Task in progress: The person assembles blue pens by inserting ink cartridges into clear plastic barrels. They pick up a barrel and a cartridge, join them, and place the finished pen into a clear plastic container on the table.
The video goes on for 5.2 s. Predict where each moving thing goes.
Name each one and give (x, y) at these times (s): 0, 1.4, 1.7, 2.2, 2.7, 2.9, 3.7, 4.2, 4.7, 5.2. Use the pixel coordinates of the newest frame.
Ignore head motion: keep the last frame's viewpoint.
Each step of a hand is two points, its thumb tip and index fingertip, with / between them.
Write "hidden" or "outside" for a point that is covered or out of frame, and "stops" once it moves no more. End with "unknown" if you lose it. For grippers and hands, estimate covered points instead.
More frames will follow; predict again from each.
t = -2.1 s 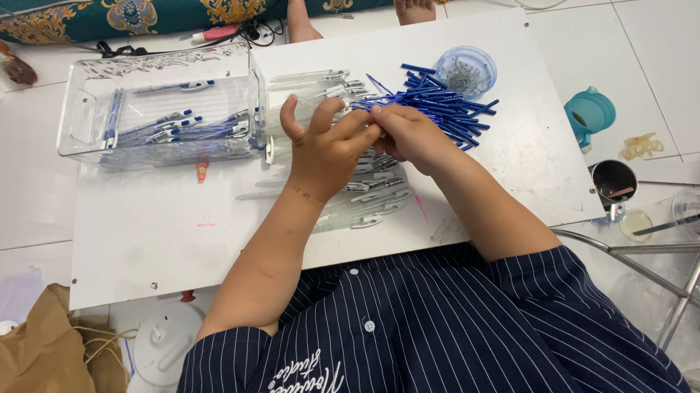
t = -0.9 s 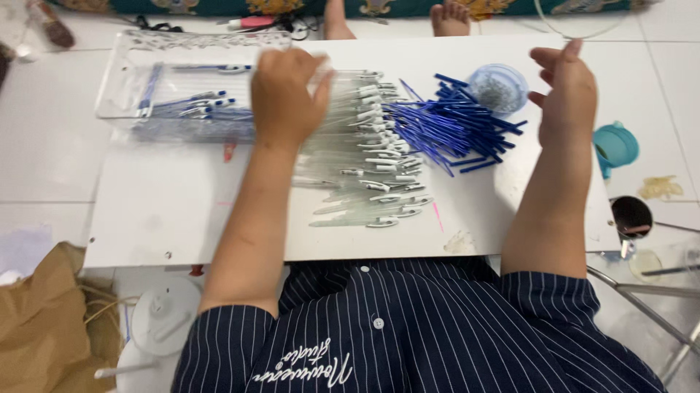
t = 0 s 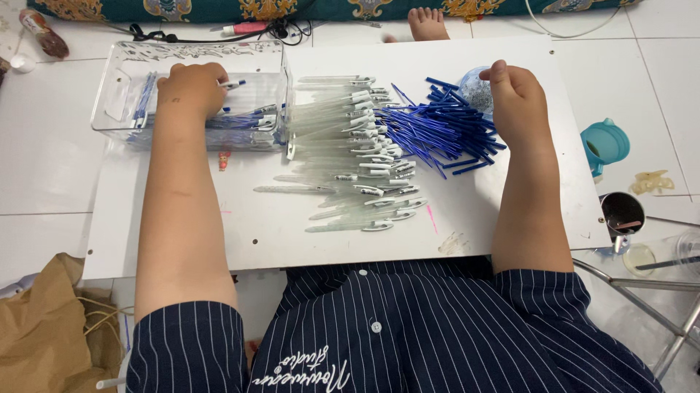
clear pen with white clip: (219, 85) (380, 120) (377, 117) (366, 114) (389, 125) (377, 125) (380, 124) (381, 115) (353, 117) hidden
dark blue pen plunger tube: hidden hidden (436, 103) (448, 111) hidden hidden hidden hidden hidden hidden
left hand: (221, 88)/(226, 86) (379, 130)/(383, 125) (373, 126)/(375, 122) (356, 120)/(360, 114) (365, 111)/(388, 115) (355, 115)/(376, 114) (362, 112)/(383, 111) (360, 108)/(379, 106) (347, 128)/(360, 121) (223, 79)/(232, 66)
right hand: (501, 62)/(479, 76) (425, 104)/(421, 121) (455, 91)/(458, 116) (470, 116)/(464, 118) (419, 104)/(407, 129) (416, 129)/(420, 145) (434, 95)/(419, 116) (437, 96)/(429, 123) (496, 81)/(489, 83) (505, 77)/(500, 83)

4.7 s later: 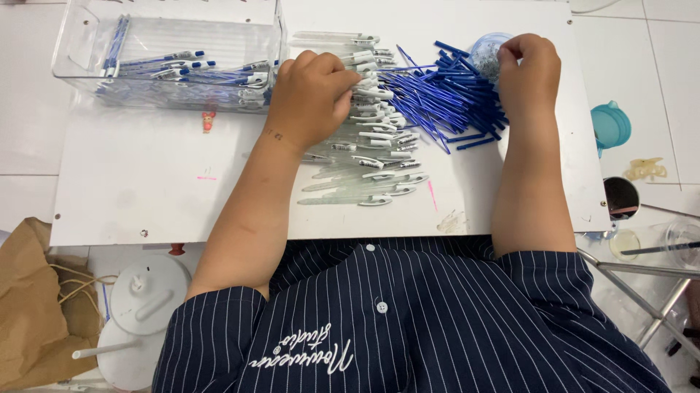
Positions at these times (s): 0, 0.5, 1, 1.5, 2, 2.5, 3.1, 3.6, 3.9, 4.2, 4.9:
clear pen with white clip: hidden hidden (192, 37) (376, 83) (374, 95) (388, 83) (357, 63) (370, 74) (369, 73) (357, 62) (381, 86)
dark blue pen plunger tube: hidden hidden hidden hidden hidden (436, 75) (477, 57) (459, 64) hidden hidden hidden
thin blue ink cartridge: hidden hidden hidden hidden hidden hidden hidden hidden (430, 71) (444, 67) hidden
left hand: (343, 92)/(357, 85) (202, 26)/(213, 12) (189, 35)/(204, 39) (379, 91)/(397, 70) (363, 96)/(383, 82) (373, 95)/(381, 83) (341, 79)/(357, 71) (347, 84)/(365, 75) (348, 84)/(363, 71) (338, 73)/(352, 65) (357, 61)/(382, 66)
right hand: (509, 49)/(500, 52) (518, 45)/(513, 52) (484, 56)/(481, 56) (423, 82)/(416, 75) (402, 98)/(403, 96) (441, 65)/(440, 85) (505, 48)/(497, 63) (476, 58)/(480, 85) (460, 73)/(452, 83) (498, 71)/(490, 75) (418, 67)/(403, 98)

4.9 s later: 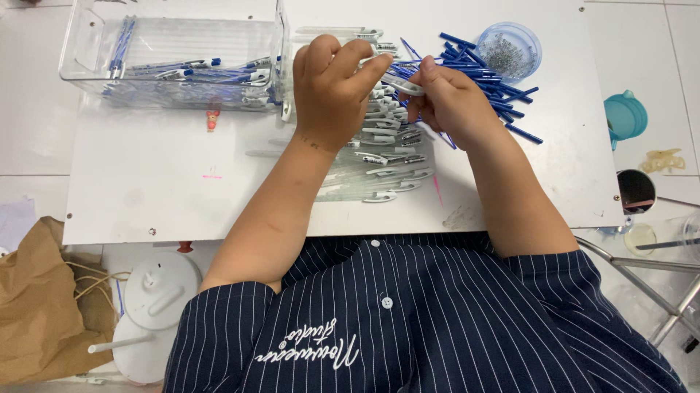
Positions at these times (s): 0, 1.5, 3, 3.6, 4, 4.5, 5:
clear pen with white clip: (385, 79) (356, 62) hidden hidden hidden hidden hidden
clear pen with white clip: hidden hidden hidden outside (397, 61) (361, 59) (351, 53)
dark blue pen plunger tube: hidden hidden hidden hidden (448, 50) (445, 57) (490, 61)
left hand: (359, 54)/(385, 58) (332, 85)/(357, 69) (203, 55)/(216, 38) (213, 8)/(224, 3) (365, 71)/(377, 61) (346, 63)/(359, 61) (338, 59)/(344, 57)
right hand: (423, 58)/(408, 90) (513, 38)/(508, 30) (483, 57)/(480, 56) (487, 43)/(478, 40) (451, 58)/(446, 52) (471, 63)/(466, 83) (519, 62)/(506, 75)

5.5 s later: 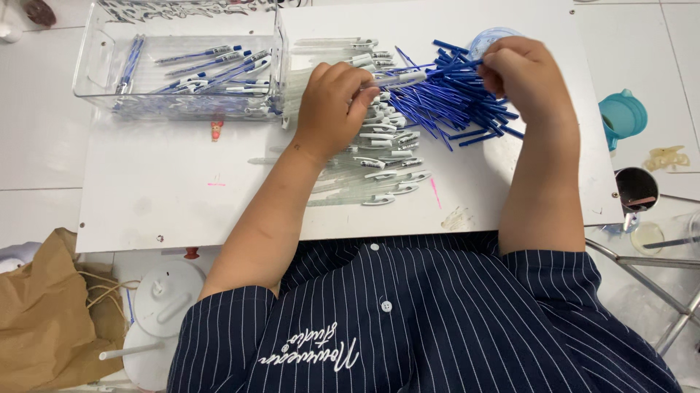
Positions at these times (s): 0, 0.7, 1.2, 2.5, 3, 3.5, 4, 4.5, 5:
clear pen with white clip: (380, 82) (382, 82) (386, 91) (348, 62) hidden hidden hidden hidden hidden
left hand: (375, 88)/(370, 92) (379, 89)/(379, 80) (366, 79)/(391, 80) (337, 78)/(343, 54) (313, 91)/(334, 66) (319, 113)/(347, 78) (220, 84)/(249, 48) (125, 58)/(123, 69) (141, 64)/(127, 61)
right hand: (494, 63)/(495, 80) (495, 63)/(520, 91) (420, 63)/(406, 101) (489, 40)/(485, 45) (525, 14)/(518, 18) (510, 28)/(509, 32) outside (689, 123)/(683, 114) (622, 82)/(616, 77)

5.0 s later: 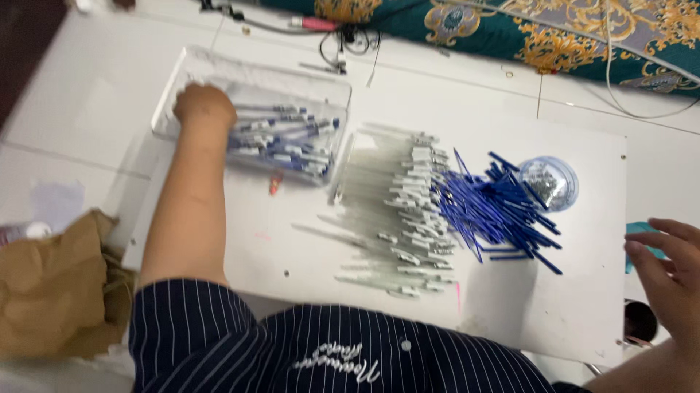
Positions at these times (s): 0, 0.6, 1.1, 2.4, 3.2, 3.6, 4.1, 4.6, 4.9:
clear pen with white clip: hidden (285, 109) (453, 188) (462, 220) (425, 185) (432, 189) (438, 201) (437, 202) (432, 187)
dark blue pen plunger tube: hidden hidden hidden (505, 222) (550, 189) (519, 188) hidden hidden hidden
left hand: (223, 106)/(210, 97) (281, 114)/(285, 121) (445, 201)/(471, 175) (453, 223)/(475, 205) (422, 186)/(433, 181) (432, 194)/(436, 188) (438, 203)/(446, 196) (429, 197)/(439, 207) (427, 185)/(435, 188)
right hand: (633, 244)/(629, 237) (575, 252)/(574, 236) (456, 206)/(449, 195) (506, 223)/(497, 210) (588, 188)/(570, 198) (535, 196)/(532, 199) (478, 206)/(473, 194) (459, 213)/(453, 202) (489, 203)/(483, 196)

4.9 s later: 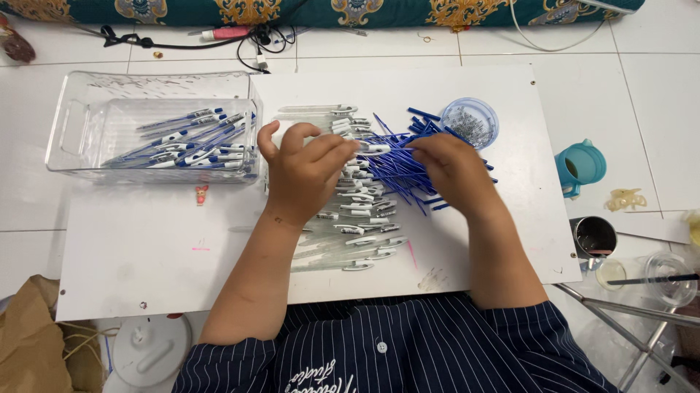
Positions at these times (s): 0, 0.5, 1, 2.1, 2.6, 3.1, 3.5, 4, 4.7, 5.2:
clear pen with white clip: (355, 148) (338, 135) (346, 140) (337, 153) hidden hidden hidden hidden hidden hidden
clear pen with white clip: hidden hidden hidden hidden hidden (187, 128) (317, 128) (373, 172) (367, 174) (343, 158)
thin blue ink cartridge: (398, 148) (413, 135) (398, 144) hidden hidden hidden hidden hidden hidden hidden
dark blue pen plunger tube: hidden hidden hidden hidden hidden hidden hidden (399, 165) (409, 166) (468, 130)
left hand: (347, 147)/(354, 147) (336, 138)/(337, 130) (351, 149)/(344, 149) (340, 158)/(340, 149) (283, 132)/(283, 115) (192, 136)/(191, 130) (309, 134)/(324, 129) (366, 178)/(376, 166) (368, 178)/(373, 169) (348, 163)/(349, 157)
right hand: (418, 151)/(409, 145) (453, 137)/(445, 128) (438, 144)/(430, 133) (478, 125)/(480, 113) (481, 119)/(481, 114) (458, 135)/(454, 131) (425, 145)/(418, 133) (405, 159)/(399, 157) (427, 155)/(420, 177) (494, 120)/(487, 147)

